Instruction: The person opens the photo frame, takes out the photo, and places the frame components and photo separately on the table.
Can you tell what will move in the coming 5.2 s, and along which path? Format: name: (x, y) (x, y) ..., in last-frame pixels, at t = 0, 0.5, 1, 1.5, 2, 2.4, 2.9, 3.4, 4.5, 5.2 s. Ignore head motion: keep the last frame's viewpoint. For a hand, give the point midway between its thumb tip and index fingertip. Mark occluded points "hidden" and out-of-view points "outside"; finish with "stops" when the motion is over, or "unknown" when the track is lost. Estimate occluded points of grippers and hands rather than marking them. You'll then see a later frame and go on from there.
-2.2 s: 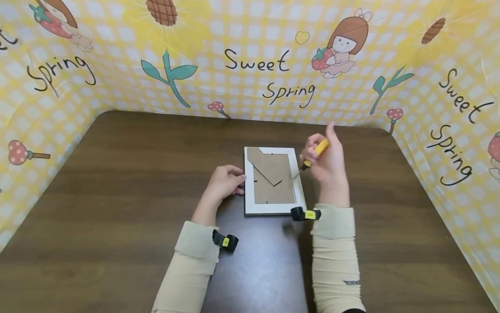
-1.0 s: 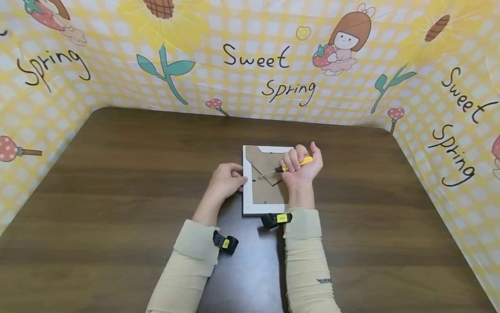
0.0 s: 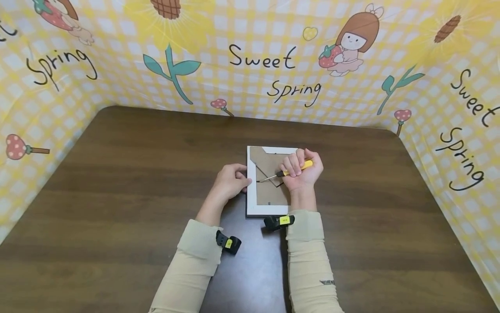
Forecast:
yellow-handled screwdriver: (286, 172) (285, 172) (284, 172) (282, 170) (276, 166) (270, 163) (259, 158) (279, 164) (313, 154) (317, 149)
left hand: (242, 174) (241, 174) (241, 173) (242, 174) (241, 174) (241, 173) (242, 173) (241, 174) (232, 179) (239, 194)
right hand: (295, 157) (294, 159) (292, 159) (289, 157) (279, 153) (266, 150) (249, 152) (281, 148) (303, 123) (290, 142)

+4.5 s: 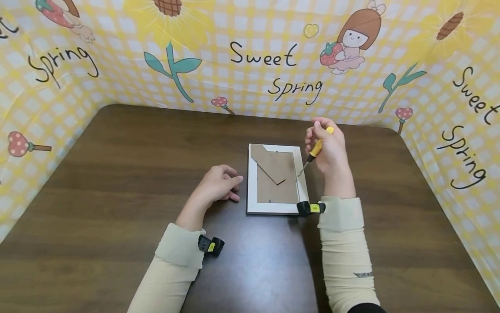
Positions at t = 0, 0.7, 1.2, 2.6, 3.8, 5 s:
yellow-handled screwdriver: (314, 152) (318, 148) (305, 145) (310, 146) (314, 155) (322, 172)
left hand: (233, 177) (240, 192) (242, 194) (236, 185) (230, 177) (231, 165)
right hand: (304, 121) (291, 140) (286, 150) (293, 153) (299, 161) (307, 176)

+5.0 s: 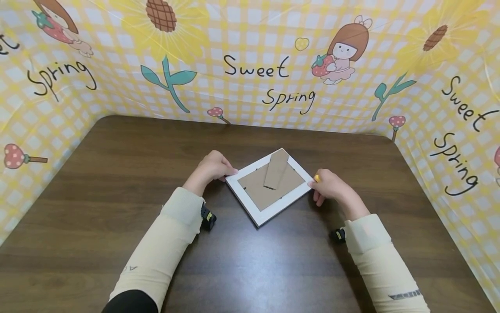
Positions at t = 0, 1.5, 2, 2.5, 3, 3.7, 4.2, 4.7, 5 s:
yellow-handled screwdriver: (317, 179) (295, 151) (295, 154) (300, 157) (307, 162) (315, 168) (336, 162) (293, 161) (279, 167)
left hand: (227, 173) (226, 189) (226, 186) (226, 180) (227, 174) (232, 172) (227, 174) (230, 176) (232, 177)
right hand: (302, 184) (280, 159) (284, 162) (288, 166) (292, 169) (298, 175) (307, 141) (310, 146) (296, 153)

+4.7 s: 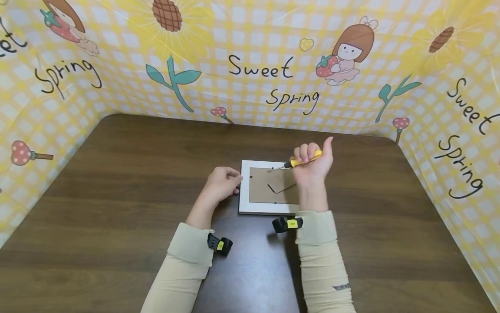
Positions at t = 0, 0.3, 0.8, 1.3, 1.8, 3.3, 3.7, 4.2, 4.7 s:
yellow-handled screwdriver: (296, 162) (282, 167) (280, 169) (278, 170) (279, 170) (275, 170) (271, 167) (258, 162) hidden
right hand: (313, 147) (299, 154) (297, 157) (292, 157) (293, 160) (283, 159) (277, 155) (257, 149) (245, 149)

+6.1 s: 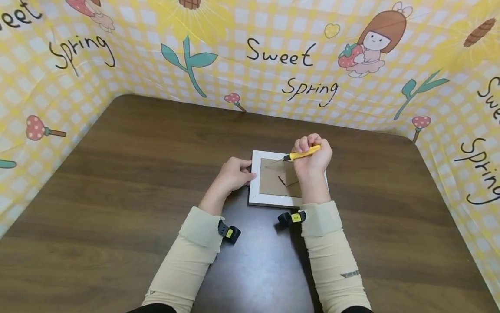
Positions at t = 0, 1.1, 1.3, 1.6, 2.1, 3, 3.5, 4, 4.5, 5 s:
yellow-handled screwdriver: (295, 156) (391, 157) (396, 162) (396, 171) (387, 182) (402, 185) stops
left hand: (246, 168) (246, 168) (246, 168) (246, 168) (246, 168) (245, 168) (240, 176) (244, 183) stops
right hand: (303, 141) (382, 141) (387, 142) (382, 148) (373, 166) unknown

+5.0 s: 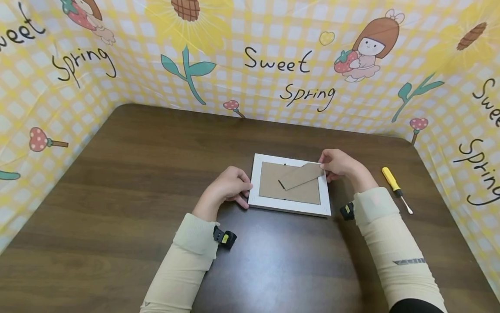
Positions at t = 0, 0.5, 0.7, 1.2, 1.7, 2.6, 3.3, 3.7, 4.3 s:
left hand: (244, 186) (243, 182) (242, 180) (243, 177) (243, 173) (245, 167) (245, 161) (232, 162) (234, 175)
right hand: (310, 165) (313, 169) (313, 170) (316, 175) (318, 181) (321, 191) (319, 197) (320, 177) (296, 159)

